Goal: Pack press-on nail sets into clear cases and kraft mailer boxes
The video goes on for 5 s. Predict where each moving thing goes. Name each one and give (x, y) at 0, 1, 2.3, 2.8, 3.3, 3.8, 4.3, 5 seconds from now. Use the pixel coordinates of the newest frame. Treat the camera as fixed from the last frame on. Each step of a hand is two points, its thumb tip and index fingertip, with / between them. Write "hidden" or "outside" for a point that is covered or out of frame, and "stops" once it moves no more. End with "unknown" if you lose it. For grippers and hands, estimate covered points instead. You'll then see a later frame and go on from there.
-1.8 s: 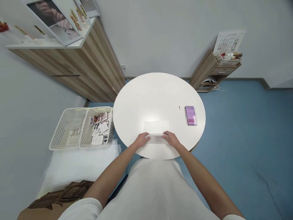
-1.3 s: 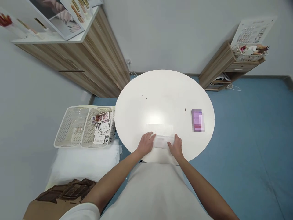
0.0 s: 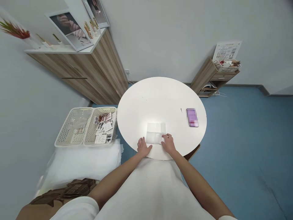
white foam-wrapped nail case: (156, 136) (155, 142) (157, 145) (157, 139) (157, 138) (157, 138) (138, 130) (127, 122)
left hand: (151, 146)/(145, 137) (156, 152)/(159, 147) (156, 151)/(158, 147) (154, 142)/(153, 139) (154, 141)/(154, 138) (153, 144)/(151, 139) (136, 137)/(134, 132) (126, 131)/(123, 124)
right hand: (163, 143)/(162, 137) (160, 144)/(157, 141) (161, 152)/(158, 147) (161, 139)/(160, 135) (163, 148)/(160, 140) (161, 148)/(160, 140) (140, 137)/(142, 130) (126, 129)/(130, 122)

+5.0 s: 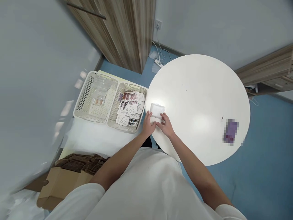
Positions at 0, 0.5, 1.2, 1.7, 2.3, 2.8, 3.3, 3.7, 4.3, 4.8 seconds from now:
kraft cardboard mailer box: (62, 186) (62, 186) (62, 186) (62, 186) (62, 186) (62, 186) (82, 191) (77, 198) stops
left hand: (155, 122)/(152, 113) (156, 134)/(155, 124) (158, 166)/(156, 155) (118, 196)/(115, 183) (94, 209)/(90, 198) (98, 208)/(94, 197) unknown
right hand: (157, 123)/(161, 113) (168, 138)/(169, 129) (167, 156)/(163, 150) (136, 172)/(131, 165) (109, 179)/(100, 173) (109, 176)/(105, 174) (105, 185)/(95, 182) (83, 208)/(83, 185) (90, 192)/(97, 162) (98, 194)/(99, 169)

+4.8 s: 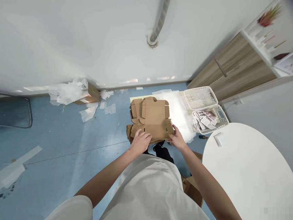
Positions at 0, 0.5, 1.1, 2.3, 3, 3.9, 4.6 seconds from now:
kraft cardboard mailer box: (155, 121) (157, 118) (200, 135) (241, 187) (241, 187) (240, 186) (237, 184)
left hand: (150, 140)/(154, 138) (139, 134)/(124, 122) (182, 138)/(175, 125) (225, 172)/(223, 163) (215, 180)/(222, 183) (222, 183)/(238, 181) (220, 181)/(234, 180)
right hand: (168, 134)/(173, 124) (172, 134)/(175, 125) (214, 156)/(223, 143) (239, 213)/(237, 208) (256, 207)/(250, 204) (249, 202)/(242, 198) (225, 197)/(243, 193)

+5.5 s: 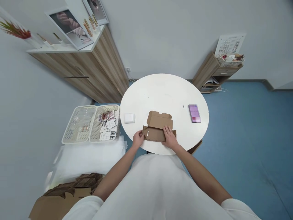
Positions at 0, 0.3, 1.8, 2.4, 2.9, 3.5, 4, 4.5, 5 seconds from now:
kraft cardboard mailer box: (158, 127) (157, 128) (155, 130) (157, 129) (161, 129) (163, 128) (170, 119) (172, 116) (172, 115)
left hand: (143, 135)/(143, 131) (147, 137)/(145, 132) (149, 145)/(148, 127) (153, 144)/(150, 128) (159, 145)/(154, 129) (157, 138)/(152, 135) (165, 132)/(161, 127) (167, 131)/(161, 123) (166, 133)/(159, 124)

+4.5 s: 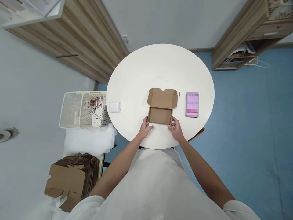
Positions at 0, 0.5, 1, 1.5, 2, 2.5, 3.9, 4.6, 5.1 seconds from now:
white foam-wrapped nail case: (114, 107) (114, 107) (114, 107) (116, 107) (120, 113) (146, 116) (158, 113) hidden hidden
kraft cardboard mailer box: (162, 108) (161, 107) (161, 107) (161, 107) (161, 107) (161, 107) (160, 106) (158, 122) (158, 122)
left hand: (152, 126)/(147, 115) (150, 127)/(146, 117) (128, 125)/(122, 118) (114, 113)/(109, 107) (115, 114)/(117, 111) (140, 120)/(141, 114) (140, 100)/(149, 102) (145, 120)/(151, 117) (151, 131)/(152, 124)
right hand: (169, 125)/(173, 117) (167, 127)/(173, 118) (159, 136)/(165, 128) (120, 115)/(124, 111) (122, 114)/(125, 111) (148, 121)/(152, 117) unknown

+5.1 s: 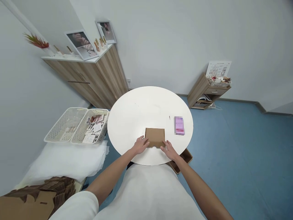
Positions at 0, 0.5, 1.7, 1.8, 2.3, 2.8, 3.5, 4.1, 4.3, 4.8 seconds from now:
kraft cardboard mailer box: (155, 137) (155, 137) (154, 141) (154, 141) (153, 140) (153, 142) (154, 149) (154, 148) (162, 148) (198, 159)
left hand: (149, 143)/(149, 139) (151, 145)/(149, 140) (145, 140)/(145, 135) (145, 140)/(145, 135) (142, 138)/(142, 136) (142, 141)/(141, 136) (142, 156)/(144, 149) (146, 154)/(144, 145) (154, 155)/(153, 144) (190, 165)/(191, 153)

